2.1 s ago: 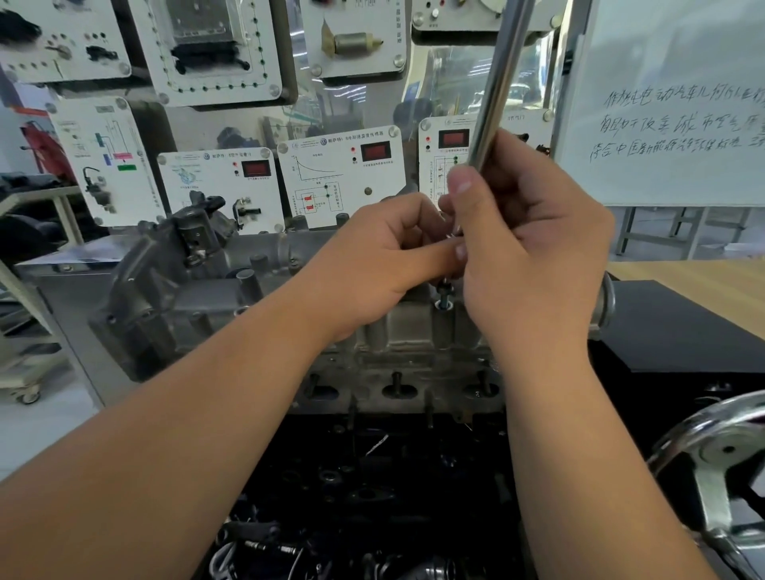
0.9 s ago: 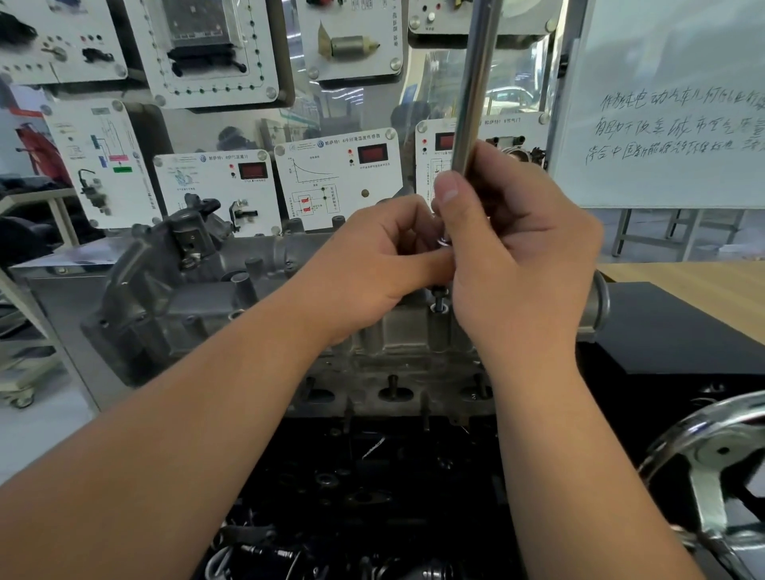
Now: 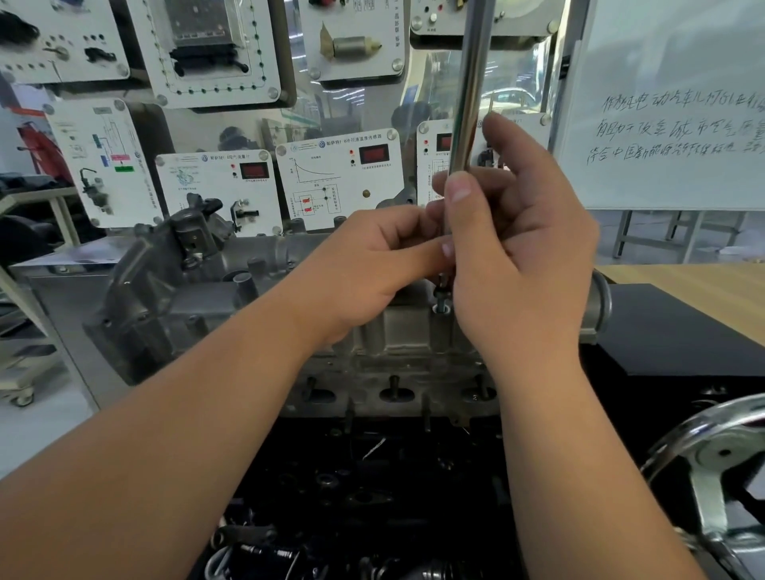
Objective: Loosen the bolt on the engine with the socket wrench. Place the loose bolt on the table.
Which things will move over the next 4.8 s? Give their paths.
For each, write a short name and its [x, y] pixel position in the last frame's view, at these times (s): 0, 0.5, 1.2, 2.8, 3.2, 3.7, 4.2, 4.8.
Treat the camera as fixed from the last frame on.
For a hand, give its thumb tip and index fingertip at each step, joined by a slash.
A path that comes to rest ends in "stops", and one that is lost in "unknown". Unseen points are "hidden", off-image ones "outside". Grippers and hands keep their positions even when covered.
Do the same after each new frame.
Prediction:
long steel socket wrench: [461, 146] [458, 148] [337, 143] hidden hidden hidden hidden [527, 142]
left hand: [456, 244]/[462, 246] [457, 251]/[464, 248] [401, 186]/[417, 214] unknown
right hand: [464, 176]/[488, 116] [455, 177]/[457, 128] [420, 291]/[414, 271] unknown

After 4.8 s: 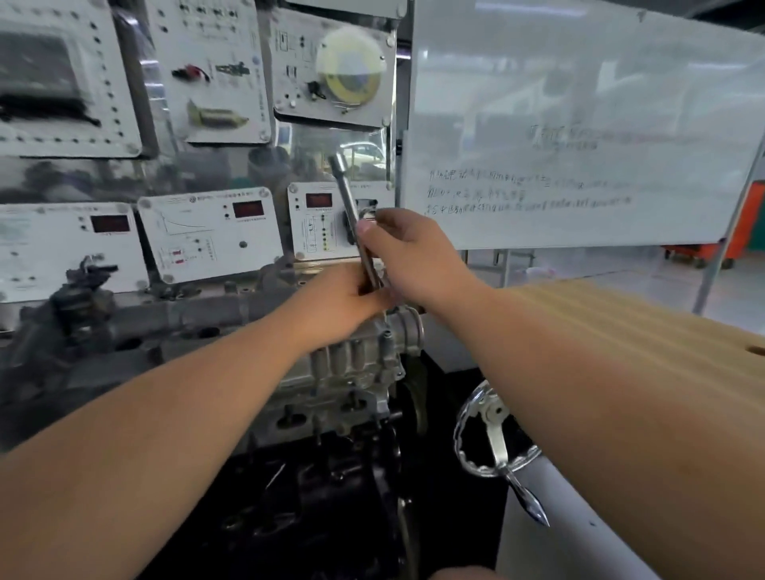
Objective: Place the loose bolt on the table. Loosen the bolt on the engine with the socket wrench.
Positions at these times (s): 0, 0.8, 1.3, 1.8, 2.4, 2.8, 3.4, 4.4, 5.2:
long steel socket wrench: [360, 239] [382, 242] [382, 244] [392, 239] stops
left hand: [399, 286]/[381, 304] [403, 297]/[370, 316] [394, 298]/[400, 308] [395, 297]/[396, 307] [396, 303]/[394, 302] [392, 298]/[398, 299] [394, 303]/[394, 305] [401, 297]/[408, 295] [398, 291]/[401, 294]
right hand: [359, 222]/[367, 225] [365, 243]/[364, 216] [369, 255]/[369, 241] [391, 262]/[390, 242] [394, 256]/[401, 219] [395, 260]/[391, 235] [392, 258]/[394, 225] [386, 261]/[409, 214] [389, 263]/[384, 261]

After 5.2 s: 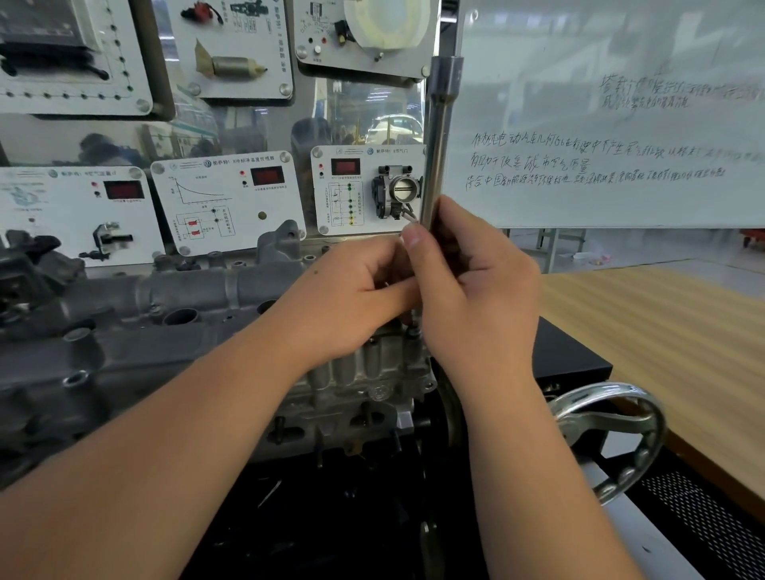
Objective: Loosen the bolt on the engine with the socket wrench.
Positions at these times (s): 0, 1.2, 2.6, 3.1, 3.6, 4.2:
left hand: [432, 273]/[436, 277] [427, 279]/[434, 282] [435, 281]/[430, 291] [434, 287]/[433, 289] stops
right hand: [421, 229]/[414, 228] [439, 217]/[464, 154] [445, 219]/[459, 155] [429, 221]/[454, 157] [416, 222]/[441, 166] [421, 225]/[420, 203]

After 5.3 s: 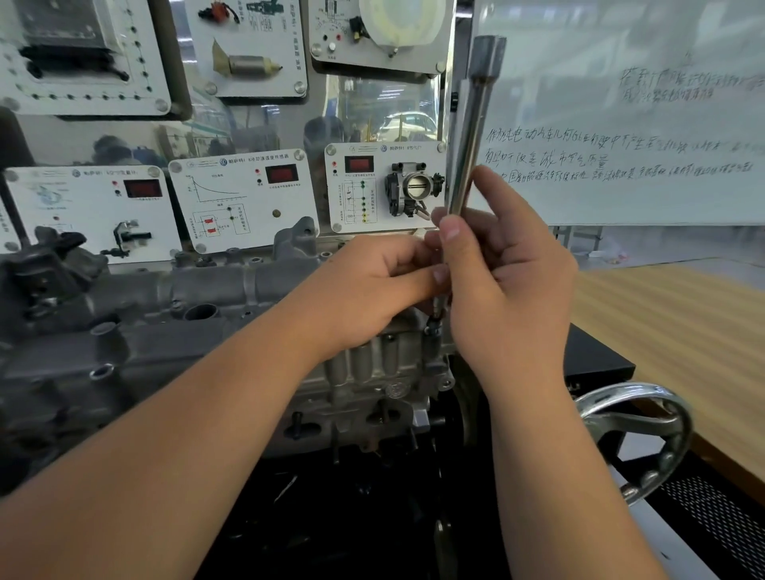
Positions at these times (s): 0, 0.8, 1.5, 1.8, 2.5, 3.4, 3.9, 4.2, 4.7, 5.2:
left hand: [442, 271]/[447, 278] [451, 287]/[435, 280] [443, 290]/[453, 284] [447, 285]/[445, 277] [451, 275]/[451, 281] [444, 284]/[450, 283] [443, 278]/[446, 276] [445, 287]/[435, 277] stops
right hand: [455, 218]/[478, 164] [450, 217]/[463, 177] [460, 214]/[480, 158] [449, 215]/[450, 192] [462, 215]/[462, 176] [465, 209]/[459, 181] [466, 212]/[471, 167] [443, 216]/[457, 179] stops

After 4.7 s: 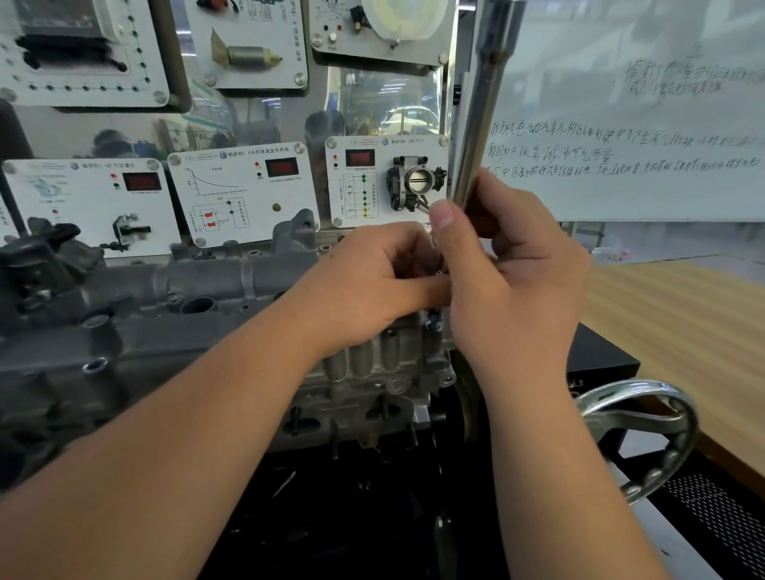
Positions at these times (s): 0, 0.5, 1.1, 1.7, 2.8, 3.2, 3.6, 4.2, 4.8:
left hand: [451, 282]/[443, 271] [450, 281]/[440, 273] [448, 276]/[441, 270] [450, 271]/[454, 269] [450, 264]/[453, 271] [453, 264]/[458, 270] [449, 280]/[451, 273] [450, 275]/[446, 268] [446, 266]/[449, 271]
right hand: [447, 204]/[455, 169] [448, 204]/[457, 166] [450, 203]/[457, 168] [464, 204]/[459, 172] [459, 204]/[475, 153] [461, 203]/[461, 172] [436, 209]/[456, 171] [447, 203]/[459, 165] [465, 202]/[474, 164]

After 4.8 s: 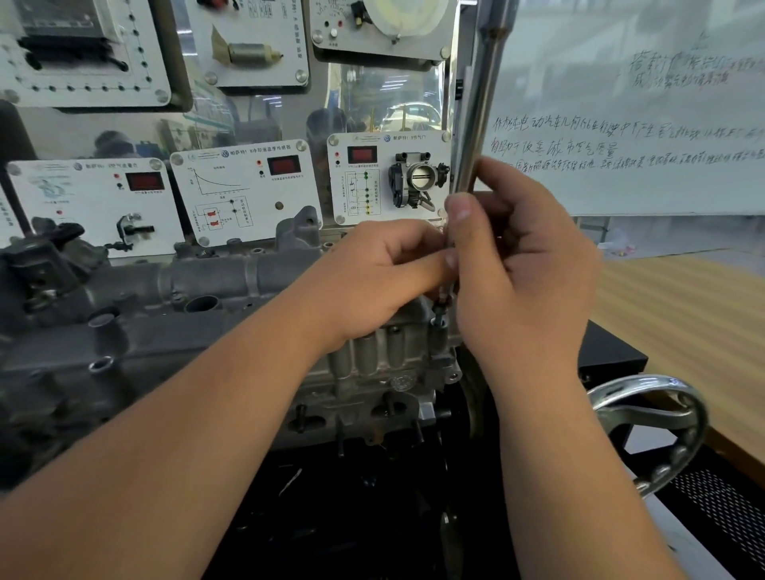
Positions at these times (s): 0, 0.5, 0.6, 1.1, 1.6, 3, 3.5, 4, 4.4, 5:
left hand: [452, 261]/[454, 267] [458, 268]/[443, 258] [453, 269]/[445, 258] [463, 273]/[449, 251] [455, 272]/[442, 264] [461, 266]/[468, 263] [457, 266]/[461, 264] [452, 264]/[460, 258] [450, 255]/[458, 260] [462, 268]/[457, 266]
right hand: [471, 196]/[479, 158] [446, 198]/[467, 160] [451, 197]/[474, 159] [446, 197]/[456, 159] [446, 194]/[450, 177] [479, 185]/[495, 125] [465, 190]/[479, 129] [475, 190]/[489, 134] [467, 197]/[469, 156] [458, 195]/[464, 160]

